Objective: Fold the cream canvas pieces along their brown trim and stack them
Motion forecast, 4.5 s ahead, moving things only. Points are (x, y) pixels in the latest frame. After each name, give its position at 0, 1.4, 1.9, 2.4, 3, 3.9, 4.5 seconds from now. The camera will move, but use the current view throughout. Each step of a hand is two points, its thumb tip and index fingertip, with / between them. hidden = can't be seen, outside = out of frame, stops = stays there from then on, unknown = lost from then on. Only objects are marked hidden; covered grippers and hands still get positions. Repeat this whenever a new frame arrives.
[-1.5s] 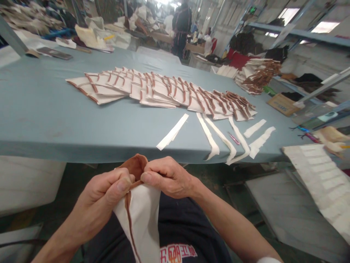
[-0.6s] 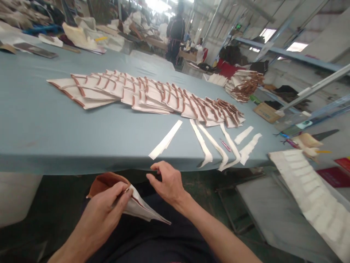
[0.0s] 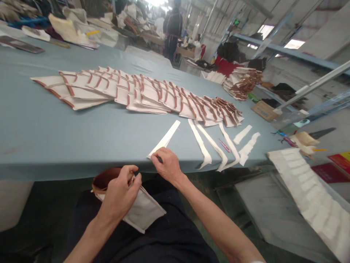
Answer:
cream canvas piece with brown trim: (136, 205) (162, 176) (162, 176) (162, 176) (155, 214) hidden outside
white fabric strip: (165, 140) (170, 135) (173, 131) (200, 98) (147, 139) (135, 224) (125, 205)
left hand: (138, 174)/(137, 171) (148, 163)/(151, 159) (147, 163)/(150, 159) (148, 163)/(150, 159) (163, 169)/(161, 164) (124, 208)/(134, 206) (129, 209)/(127, 220)
right hand: (153, 156)/(152, 161) (191, 107)/(191, 110) unknown

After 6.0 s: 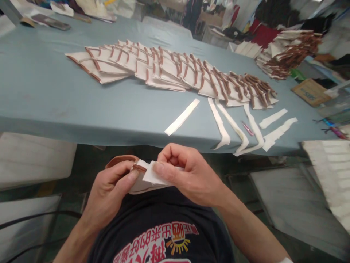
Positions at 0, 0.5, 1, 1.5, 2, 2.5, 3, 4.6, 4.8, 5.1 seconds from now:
cream canvas piece with brown trim: (137, 179) (138, 183) (141, 183) (143, 176) (143, 182) (145, 188) (145, 179) (154, 204) (157, 205) (158, 210)
white fabric strip: (152, 174) (146, 172) (147, 168) (147, 162) (146, 167) (145, 175) (150, 179) (142, 196) (145, 200) (152, 204)
right hand: (142, 167)/(161, 171) (141, 167)/(152, 173) (139, 162)/(152, 167) (136, 157)/(152, 163) (136, 163)/(150, 167) (128, 174)/(149, 173) (129, 163)/(147, 169) (133, 179)/(150, 176) (141, 181)/(150, 179) (155, 182)/(154, 184)

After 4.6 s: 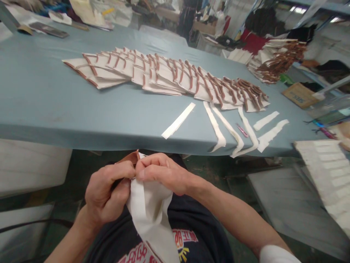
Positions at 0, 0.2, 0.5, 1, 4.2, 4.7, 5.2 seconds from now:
cream canvas piece with brown trim: (150, 208) (154, 209) (156, 214) (155, 216) hidden hidden hidden
cream canvas piece with brown trim: (93, 75) (93, 75) (93, 75) (93, 75) (88, 89) (91, 135) (137, 160)
white fabric strip: (139, 201) (142, 204) (148, 209) (150, 214) hidden hidden hidden
left hand: (129, 177)/(133, 179) (129, 177)/(133, 177) (134, 180)/(140, 192) (140, 181)/(130, 207) (85, 84)/(90, 89) (86, 155)/(90, 170) (112, 165)/(108, 162)
right hand: (130, 183)/(146, 180) (137, 185)/(147, 183) (151, 186)/(151, 187) (154, 188)/(153, 194) unknown

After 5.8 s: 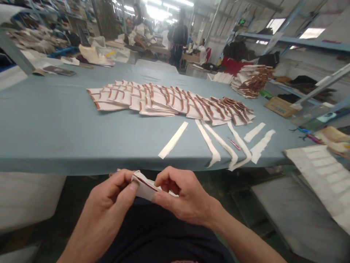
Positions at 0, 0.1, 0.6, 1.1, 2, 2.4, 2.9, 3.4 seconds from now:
cream canvas piece with brown trim: (143, 188) (141, 184) (153, 211) (135, 195) (140, 212) (139, 183) (158, 182) (158, 187)
left hand: (140, 180)/(140, 191) (144, 186)/(142, 198) (148, 194)/(143, 210) (139, 189)/(141, 207) (135, 191)/(139, 211) (142, 181)/(142, 197) (152, 166)/(151, 178) (154, 159)/(152, 163)
right hand: (145, 194)/(155, 189) (140, 201)/(155, 189) (133, 204)/(153, 198) (138, 195)/(147, 197) (144, 209)/(146, 200) (148, 198)/(149, 190) (162, 164)/(164, 158) (165, 152)/(165, 156)

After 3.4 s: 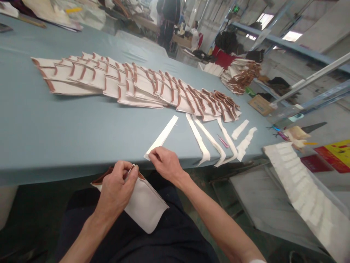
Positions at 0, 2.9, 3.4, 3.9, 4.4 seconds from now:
cream canvas piece with brown trim: (141, 203) (140, 254) outside outside (116, 255)
white fabric strip: (162, 137) (126, 196) (84, 245) (123, 201) (119, 214)
left hand: (136, 166)/(134, 170) (112, 195)/(127, 180) (115, 236)/(121, 244) (86, 227)/(92, 251) (105, 244)/(106, 254)
right hand: (151, 154)/(150, 160) (141, 168)/(152, 184) (85, 240)/(92, 239) (119, 189)/(123, 201) (116, 207)/(125, 213)

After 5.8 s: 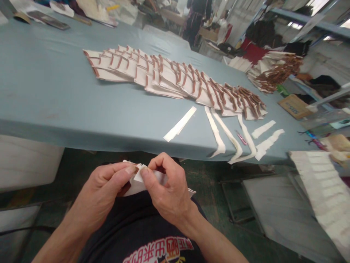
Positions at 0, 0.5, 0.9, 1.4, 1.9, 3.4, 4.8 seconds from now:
cream canvas piece with brown trim: (138, 184) (137, 186) (140, 182) (142, 195) (141, 201) (136, 212) (134, 212)
white fabric strip: (140, 174) (140, 174) (143, 172) (149, 191) (148, 194) (148, 201) (140, 225)
left hand: (137, 166)/(137, 184) (138, 166)/(133, 186) (138, 175)/(140, 180) (137, 182)/(144, 188) (136, 181)/(138, 191) (139, 191)/(138, 201) (123, 202)/(129, 192)
right hand: (142, 169)/(149, 178) (141, 170)/(148, 177) (140, 170)/(149, 175) (133, 176)/(144, 181) (130, 192)/(144, 178) (118, 228)/(115, 184) (127, 213)/(145, 202)

